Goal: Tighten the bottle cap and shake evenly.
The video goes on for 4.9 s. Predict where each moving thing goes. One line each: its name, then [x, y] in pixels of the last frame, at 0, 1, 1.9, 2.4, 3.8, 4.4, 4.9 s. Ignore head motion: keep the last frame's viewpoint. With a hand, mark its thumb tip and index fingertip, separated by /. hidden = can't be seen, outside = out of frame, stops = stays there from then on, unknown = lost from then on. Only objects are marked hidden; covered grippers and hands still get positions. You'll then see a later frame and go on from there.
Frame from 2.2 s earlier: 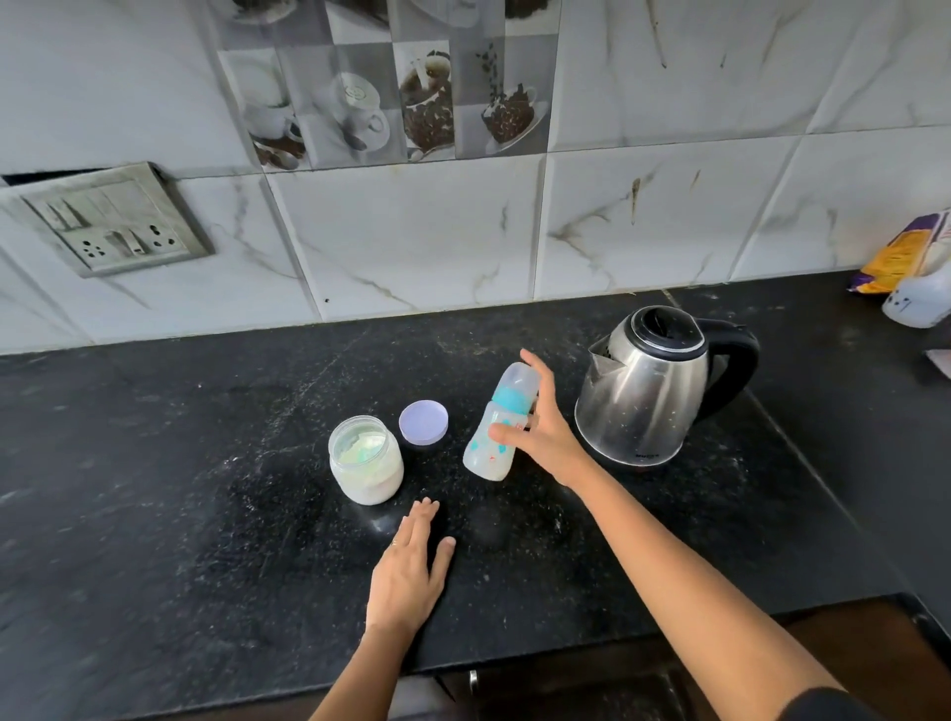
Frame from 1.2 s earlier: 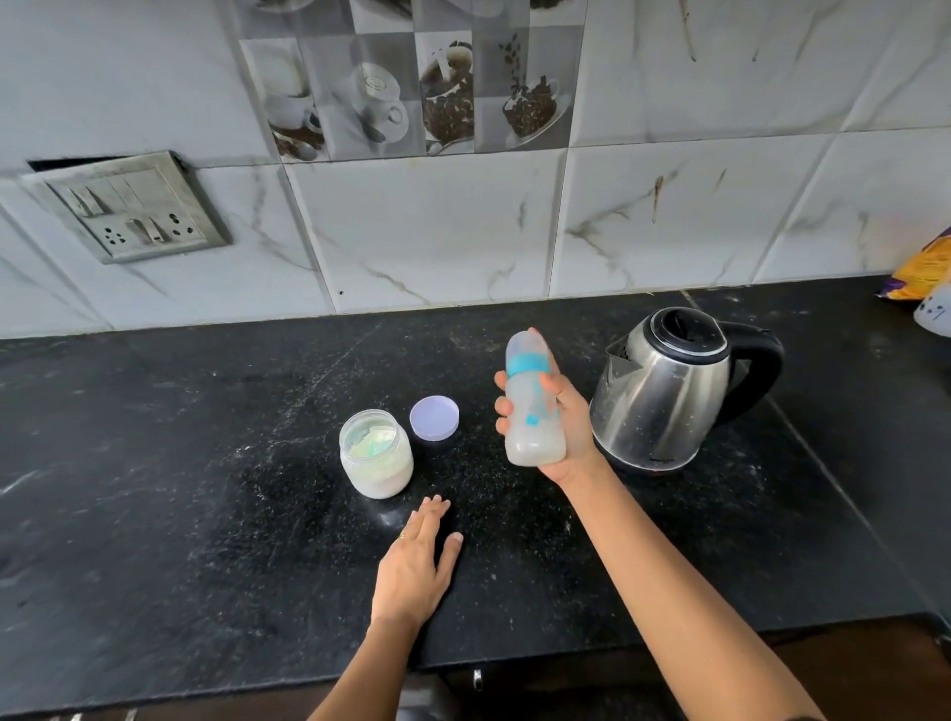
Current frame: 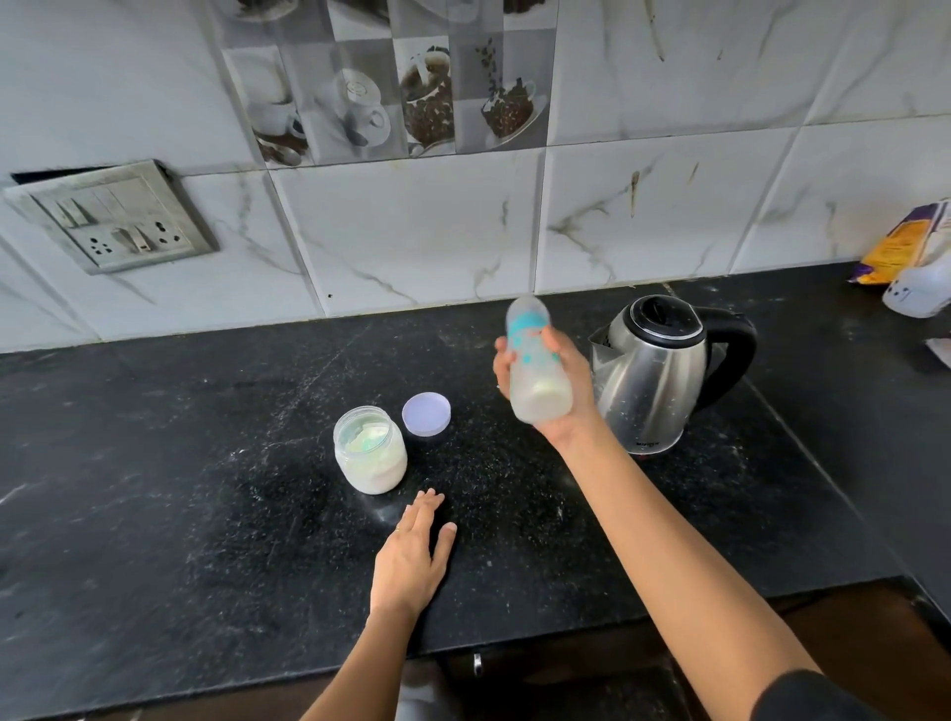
baby bottle with teal collar: [536, 363] [512, 413] [529, 393] [546, 366] [528, 387] [526, 393] [514, 433]
right hand: [530, 336]/[511, 320] [505, 358]/[476, 350] [532, 341]/[503, 352] [556, 318]/[528, 332] [531, 336]/[503, 347] [534, 355]/[513, 353] [516, 396]/[486, 380]

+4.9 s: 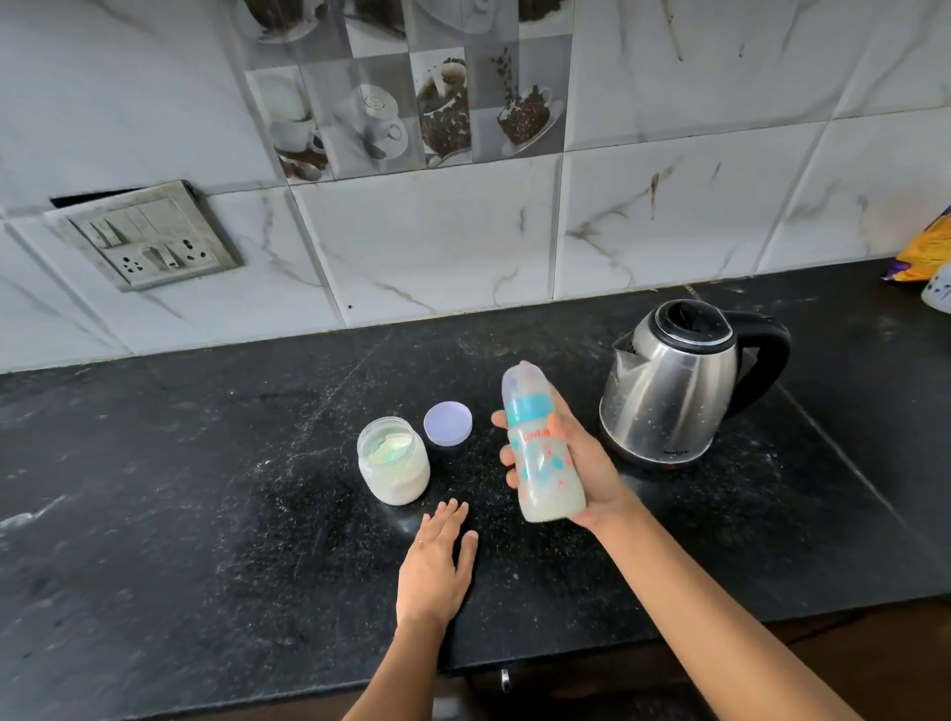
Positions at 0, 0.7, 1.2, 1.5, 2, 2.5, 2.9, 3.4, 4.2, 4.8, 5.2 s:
baby bottle with teal collar: [539, 444] [548, 432] [537, 399] [541, 406] [527, 392] [520, 433] [519, 442] [525, 419] [522, 411] [537, 440] [552, 404]
right hand: [541, 406]/[510, 390] [550, 395]/[506, 391] [541, 360]/[503, 366] [533, 366]/[488, 363] [536, 356]/[514, 363] [516, 402]/[478, 405] [508, 411]/[476, 417] [519, 387]/[497, 392] [526, 388]/[502, 383] [526, 412]/[484, 410] [547, 381]/[501, 374]

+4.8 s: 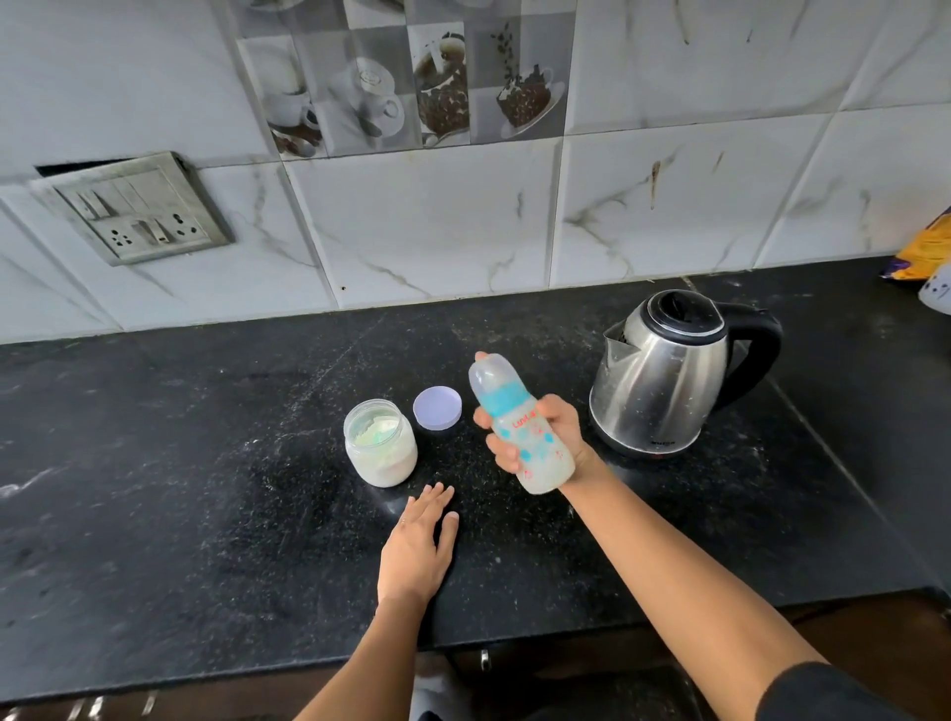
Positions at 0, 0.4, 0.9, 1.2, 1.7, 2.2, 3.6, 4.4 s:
baby bottle with teal collar: [522, 425] [538, 390] [546, 387] [539, 377] [527, 390] [536, 383] [526, 398] [538, 380]
right hand: [512, 397]/[470, 393] [533, 366]/[488, 358] [542, 358]/[503, 353] [541, 349]/[507, 339] [519, 356]/[487, 338] [531, 347]/[501, 351] [517, 362]/[501, 350] [544, 339]/[525, 341]

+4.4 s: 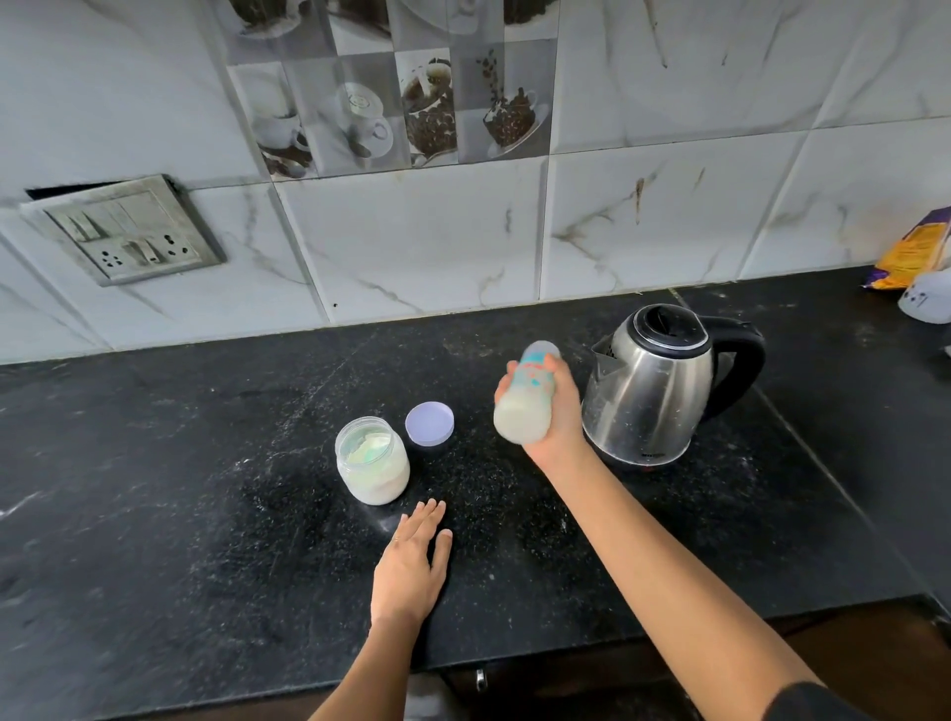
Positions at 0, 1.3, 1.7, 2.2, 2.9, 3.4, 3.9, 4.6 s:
baby bottle with teal collar: [528, 395] [533, 385] [536, 382] [537, 384] [521, 392] [515, 373] [513, 370] [525, 366]
right hand: [533, 355]/[514, 357] [530, 346]/[515, 345] [543, 352]/[517, 336] [536, 349]/[521, 337] [513, 356]/[504, 334] [530, 336]/[501, 347] [524, 311]/[494, 327] [534, 321]/[510, 326]

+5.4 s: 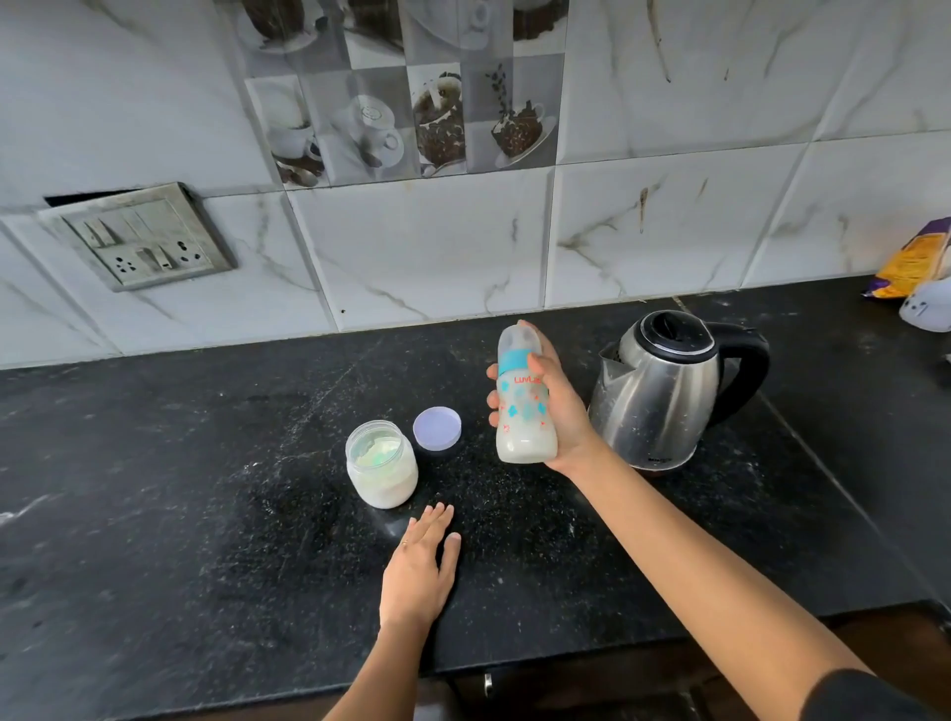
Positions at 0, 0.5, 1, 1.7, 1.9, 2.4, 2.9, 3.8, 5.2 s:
baby bottle with teal collar: [523, 397] [514, 379] [521, 387] [515, 391] [499, 434] [530, 387] [532, 421] [524, 403] [526, 406]
right hand: [527, 355]/[517, 336] [522, 336]/[510, 327] [524, 346]/[519, 329] [524, 349]/[510, 345] [491, 390]/[483, 356] [542, 347]/[522, 342] [536, 374]/[520, 355] [526, 356]/[513, 336] [529, 359]/[517, 347]

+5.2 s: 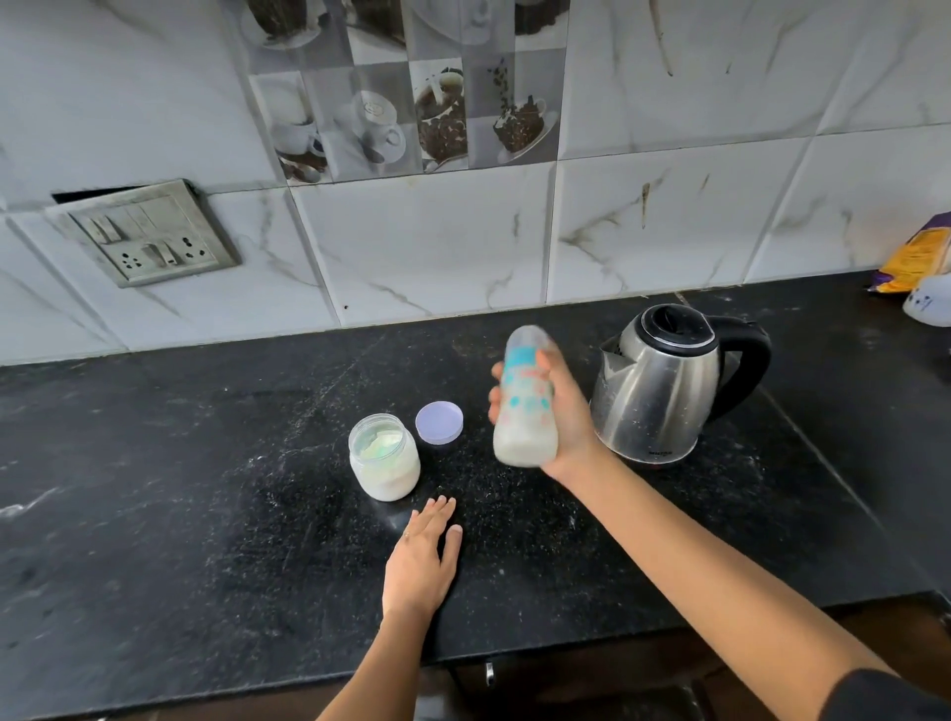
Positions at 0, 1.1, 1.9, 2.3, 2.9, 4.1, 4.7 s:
baby bottle with teal collar: [526, 398] [513, 401] [526, 397] [510, 425] [511, 390] [519, 371] [513, 371]
right hand: [529, 352]/[518, 340] [507, 363]/[507, 332] [527, 353]/[513, 341] [507, 379]/[502, 348] [507, 345]/[504, 325] [521, 320]/[500, 334] [519, 317]/[522, 311]

